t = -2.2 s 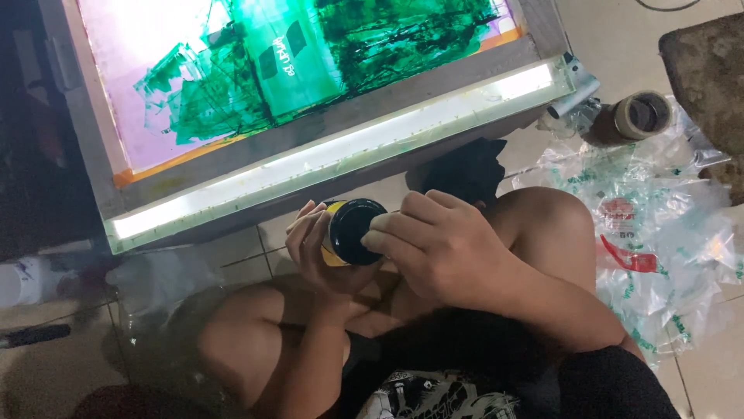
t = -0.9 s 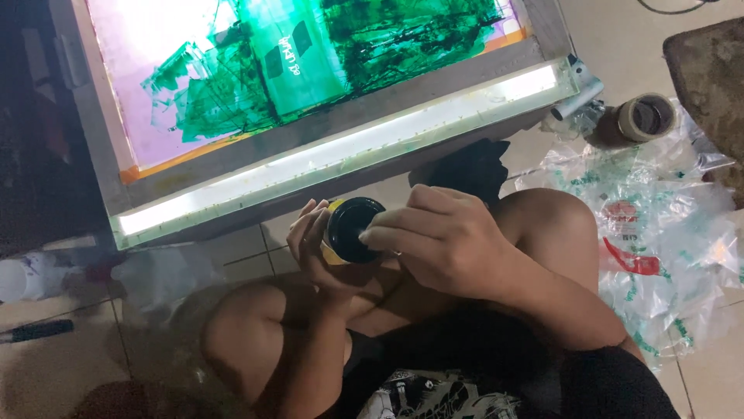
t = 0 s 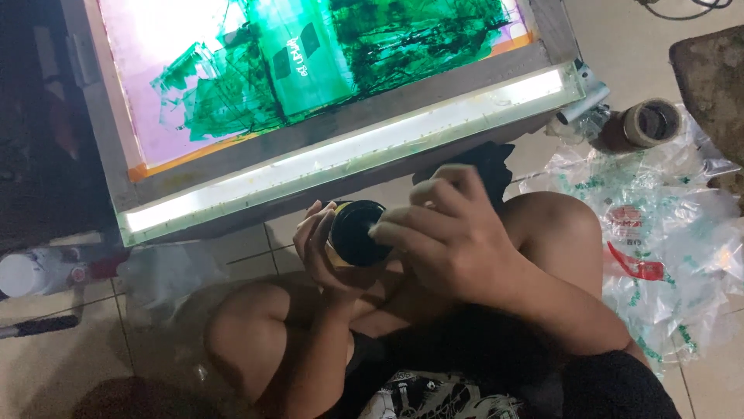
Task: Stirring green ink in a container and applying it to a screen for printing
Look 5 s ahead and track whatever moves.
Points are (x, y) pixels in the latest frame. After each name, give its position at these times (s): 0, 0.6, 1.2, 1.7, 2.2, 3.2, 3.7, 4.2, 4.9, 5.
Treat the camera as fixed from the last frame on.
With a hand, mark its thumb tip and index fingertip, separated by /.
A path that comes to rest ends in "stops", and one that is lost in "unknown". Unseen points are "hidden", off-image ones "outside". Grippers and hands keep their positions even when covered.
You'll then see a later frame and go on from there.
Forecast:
ink jar with yellow label: (357, 233) (365, 231) (362, 231) (362, 232) (358, 232) (355, 226) (352, 229) (349, 229) (345, 227) (343, 227)
ink-coated spoon: (374, 230) (379, 220) (378, 223) (372, 245) (373, 223) (361, 238) (355, 249) (356, 251) (357, 230) (358, 227)
left hand: (389, 239)/(331, 214) (393, 240)/(340, 212) (390, 238)/(339, 214) (397, 240)/(344, 214) (389, 242)/(332, 213) (380, 239)/(323, 215) (382, 247)/(322, 216) (379, 245)/(314, 217) (377, 237)/(313, 212) (372, 236)/(308, 210)
right hand: (390, 241)/(377, 225) (398, 228)/(382, 215) (399, 235)/(380, 216) (388, 251)/(377, 239) (395, 237)/(374, 218) (396, 249)/(367, 235) (382, 250)/(360, 250) (386, 257)/(364, 253) (375, 225)/(367, 222) (381, 221)/(366, 221)

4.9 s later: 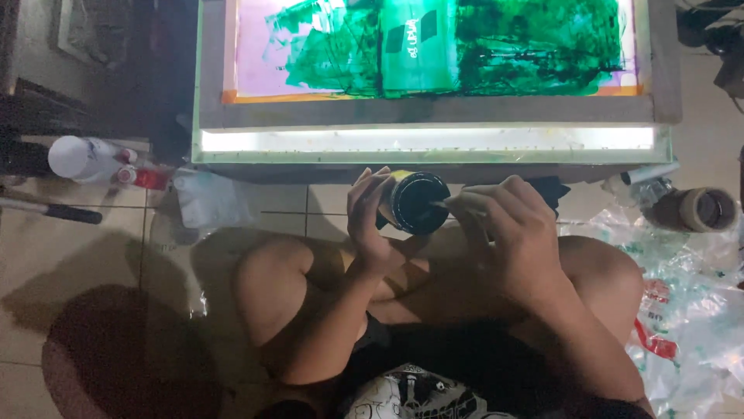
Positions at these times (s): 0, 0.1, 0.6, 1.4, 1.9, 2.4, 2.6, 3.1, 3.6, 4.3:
ink jar with yellow label: (415, 201) (415, 200) (404, 57) (401, 15) outside outside outside outside outside outside
ink-coated spoon: (441, 204) (445, 201) (450, 51) outside outside outside outside outside outside outside
left hand: (440, 221)/(393, 177) (438, 218)/(391, 173) (424, 88)/(364, 30) (419, 47)/outside (418, 17)/outside (414, 5)/outside (415, 4)/outside (416, 7)/outside outside outside
right hand: (460, 205)/(454, 199) (468, 203)/(457, 197) (472, 57)/(468, 39) outside outside outside outside outside outside outside

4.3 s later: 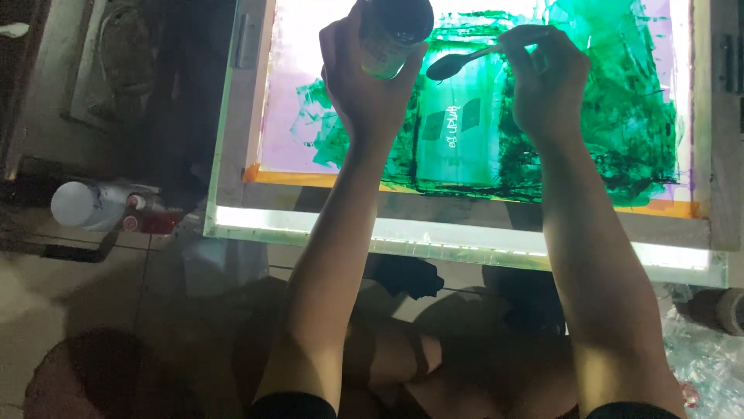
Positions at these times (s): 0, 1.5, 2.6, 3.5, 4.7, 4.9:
ink-coated spoon: (471, 57) (485, 63) (506, 59) (486, 65) (457, 74) (454, 75)
right hand: (508, 47)/(505, 42) (510, 55)/(509, 49) (525, 50)/(524, 49) (507, 60)/(505, 55) (477, 73)/(475, 68) (476, 79)/(472, 69)

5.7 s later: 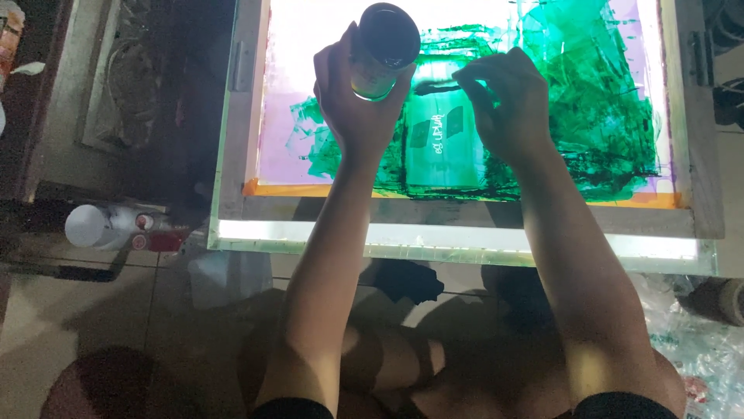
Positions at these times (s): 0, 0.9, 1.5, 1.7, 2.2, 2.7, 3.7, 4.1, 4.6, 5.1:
ink-coated spoon: (442, 84) (485, 71) (467, 75) (443, 82) (435, 86) (458, 78) (488, 70) stops
right hand: (464, 83)/(459, 77) (501, 62)/(502, 60) (485, 72)/(483, 70) (461, 84)/(457, 77) (456, 86)/(448, 81) (475, 76)/(472, 74) (501, 65)/(498, 66) stops

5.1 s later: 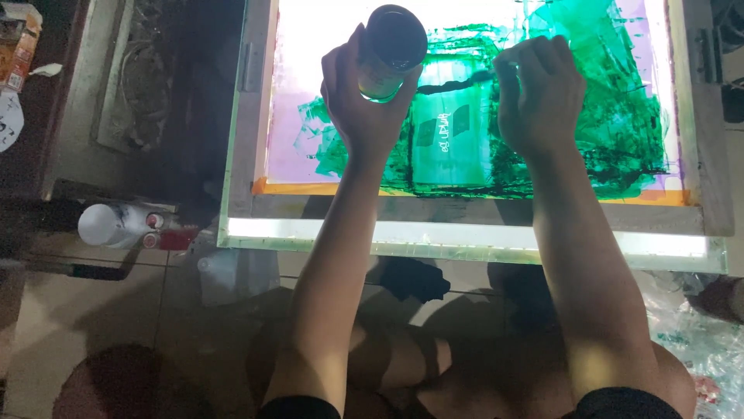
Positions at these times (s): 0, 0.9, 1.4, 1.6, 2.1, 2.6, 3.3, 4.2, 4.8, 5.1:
ink-coated spoon: (492, 72) (494, 63) (501, 63) (506, 62) (510, 58) (514, 57) (525, 48) (501, 58) (480, 66) (525, 34)
right hand: (501, 65)/(501, 64) (513, 51)/(514, 52) (523, 48)/(518, 50) (527, 44)/(524, 47) (526, 44)/(524, 44) (534, 39)/(535, 43) (558, 29)/(558, 35) (522, 41)/(529, 44) (502, 53)/(501, 56) (567, 35)/(570, 36)

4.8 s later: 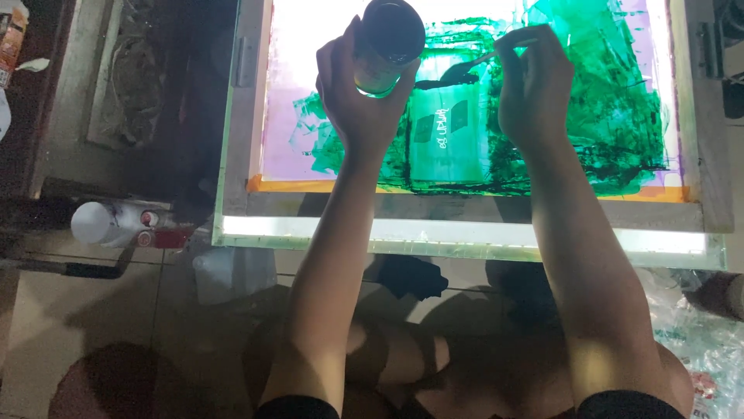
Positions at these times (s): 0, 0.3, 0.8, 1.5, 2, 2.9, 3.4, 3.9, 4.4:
ink jar with yellow label: (388, 44) (390, 44) (423, 59) (429, 63) (416, 59) stops
ink-coated spoon: (479, 61) (525, 28) (475, 49) (468, 77) (465, 56) (488, 36) (496, 23) (490, 32) (511, 16)
left hand: (414, 62)/(357, 23) (413, 68)/(360, 24) (440, 83)/(403, 31) (446, 92)/(413, 36) (437, 83)/(395, 34) (433, 85)/(392, 33) (438, 79)/(394, 37) (435, 79)/(391, 37) (439, 83)/(395, 37)
right hand: (501, 48)/(501, 50) (567, 28)/(570, 29) (507, 54)/(515, 64) (475, 74)/(472, 69) (489, 69)/(487, 64) (527, 33)/(522, 37) (559, 19)/(540, 19) (536, 24)/(527, 32) (575, 18)/(553, 24)

